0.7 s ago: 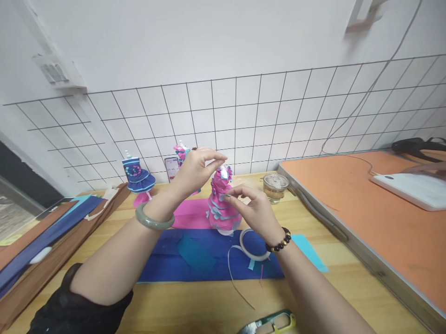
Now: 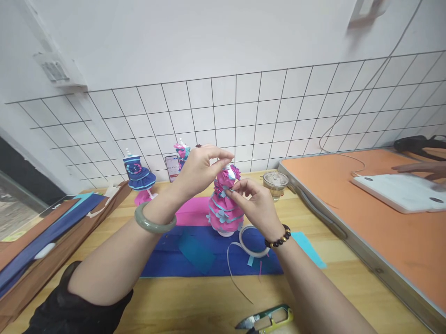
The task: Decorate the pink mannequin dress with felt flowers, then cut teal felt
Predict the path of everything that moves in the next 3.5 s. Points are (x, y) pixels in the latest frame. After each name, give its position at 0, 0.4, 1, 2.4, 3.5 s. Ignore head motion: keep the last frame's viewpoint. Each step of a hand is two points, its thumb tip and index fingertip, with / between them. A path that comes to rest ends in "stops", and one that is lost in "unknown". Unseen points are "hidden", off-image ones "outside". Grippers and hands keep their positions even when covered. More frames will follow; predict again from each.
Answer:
mini mannequin in pink tiered dress: (225, 202) (227, 204) (228, 203) (224, 200) (222, 182)
left hand: (230, 160)/(238, 159) (231, 159)/(236, 158) (233, 157)/(239, 156) (223, 149)/(227, 146) (222, 149)/(225, 149)
right hand: (230, 191)/(232, 193) (230, 190)/(241, 189) (230, 189)/(241, 184) (232, 196)/(228, 188) (287, 167)/(266, 166)

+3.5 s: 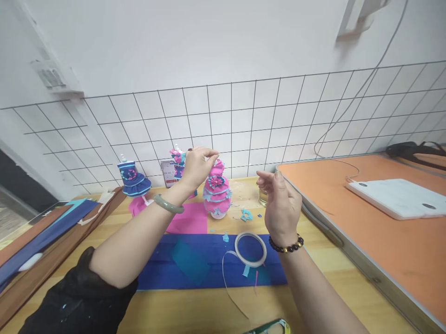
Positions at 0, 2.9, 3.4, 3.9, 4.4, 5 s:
teal felt strip: (190, 262) (190, 262) (178, 248) (189, 252) (194, 219) (199, 213)
left hand: (217, 156)/(220, 155) (139, 265)/(144, 248) (169, 226)/(170, 227) (190, 220)/(187, 211) (180, 210)/(179, 204) (181, 209)/(181, 204)

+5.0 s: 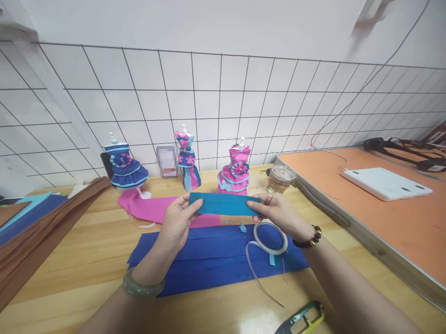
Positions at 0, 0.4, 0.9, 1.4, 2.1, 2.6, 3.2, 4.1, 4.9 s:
teal felt strip: (224, 204) (216, 207) (213, 222) (213, 221) (214, 217) (215, 215) (215, 216) (213, 213) (222, 222)
left hand: (204, 200)/(199, 194) (210, 202)/(212, 201) (214, 211)/(216, 213) (218, 213)/(220, 216) (219, 211)/(224, 223) (227, 224)/(229, 226) (228, 225)/(228, 224) (226, 222)/(225, 215) (231, 231)/(225, 231)
right hand: (246, 204)/(255, 215) (236, 208)/(235, 211) (236, 239)/(221, 226) (229, 244)/(222, 245) (224, 234)/(231, 242) (224, 231)/(234, 240) (226, 233)/(236, 242) (229, 220)/(229, 208) (228, 222)/(230, 223)

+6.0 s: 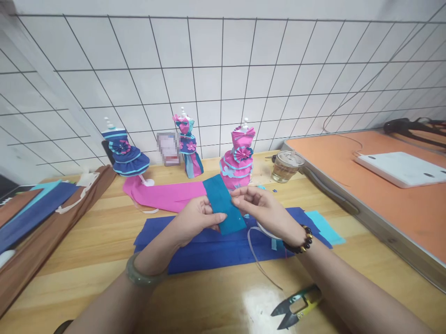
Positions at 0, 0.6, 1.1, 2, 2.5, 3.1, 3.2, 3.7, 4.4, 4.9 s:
teal felt strip: (224, 205) (225, 204) (221, 201) (224, 200) (224, 204) (229, 206) (228, 204) (228, 199) stops
left hand: (230, 217)/(230, 208) (229, 219)/(231, 208) (223, 201)/(227, 208) (228, 204)/(230, 206) (228, 206)/(231, 210) (229, 209)/(230, 208) (229, 209)/(228, 208) (227, 207)/(216, 195) (221, 206)/(225, 198) (223, 205)/(229, 197)
right hand: (234, 201)/(233, 196) (241, 213)/(227, 216) (233, 212)/(233, 219) (232, 206)/(239, 219) (232, 206)/(232, 197) (233, 203)/(239, 198) (234, 204)/(244, 199) (235, 205)/(231, 195) (237, 205)/(228, 197) (237, 205)/(227, 198)

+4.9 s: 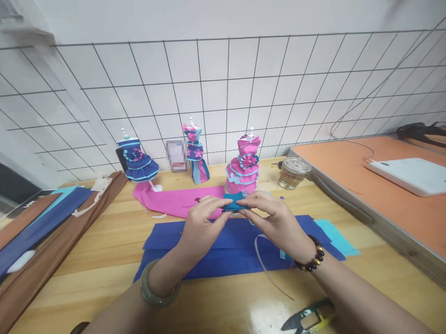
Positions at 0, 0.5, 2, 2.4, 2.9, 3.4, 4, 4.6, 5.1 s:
teal felt strip: (234, 202) (235, 204) (239, 208) (236, 211) (230, 201) (235, 217) (242, 216) (224, 212) (223, 207)
left hand: (230, 211)/(236, 203) (232, 212)/(233, 202) (223, 203)/(220, 184) (229, 204)/(226, 187) (222, 201)/(215, 183) (240, 222)/(240, 208) (242, 229)/(244, 225) (226, 201)/(233, 208) (218, 195)/(231, 195)
right hand: (244, 211)/(235, 204) (242, 211)/(237, 206) (253, 210)/(245, 212) (249, 213)/(240, 216) (238, 217)/(241, 189) (253, 208)/(245, 206) (261, 193)/(256, 188) (236, 226)/(224, 224) (240, 225)/(226, 223)

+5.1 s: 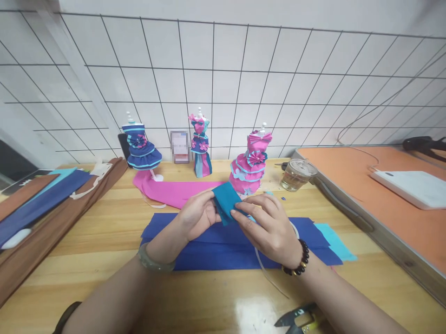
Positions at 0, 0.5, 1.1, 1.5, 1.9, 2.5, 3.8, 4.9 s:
teal felt strip: (227, 201) (226, 199) (230, 202) (230, 201) (230, 201) (231, 200) (235, 214) (235, 216)
left hand: (224, 189)/(237, 190) (221, 187)/(234, 189) (225, 190)/(237, 184) (226, 191)/(238, 186) (224, 190)/(238, 186) (224, 196)/(236, 184) (233, 199)/(231, 187) (230, 198)/(233, 199)
right hand: (243, 221)/(230, 218) (242, 222)/(232, 213) (240, 208)/(244, 215) (238, 209)/(241, 214) (239, 208)/(244, 213) (241, 206)/(245, 203) (234, 221)/(233, 198) (234, 221)/(237, 224)

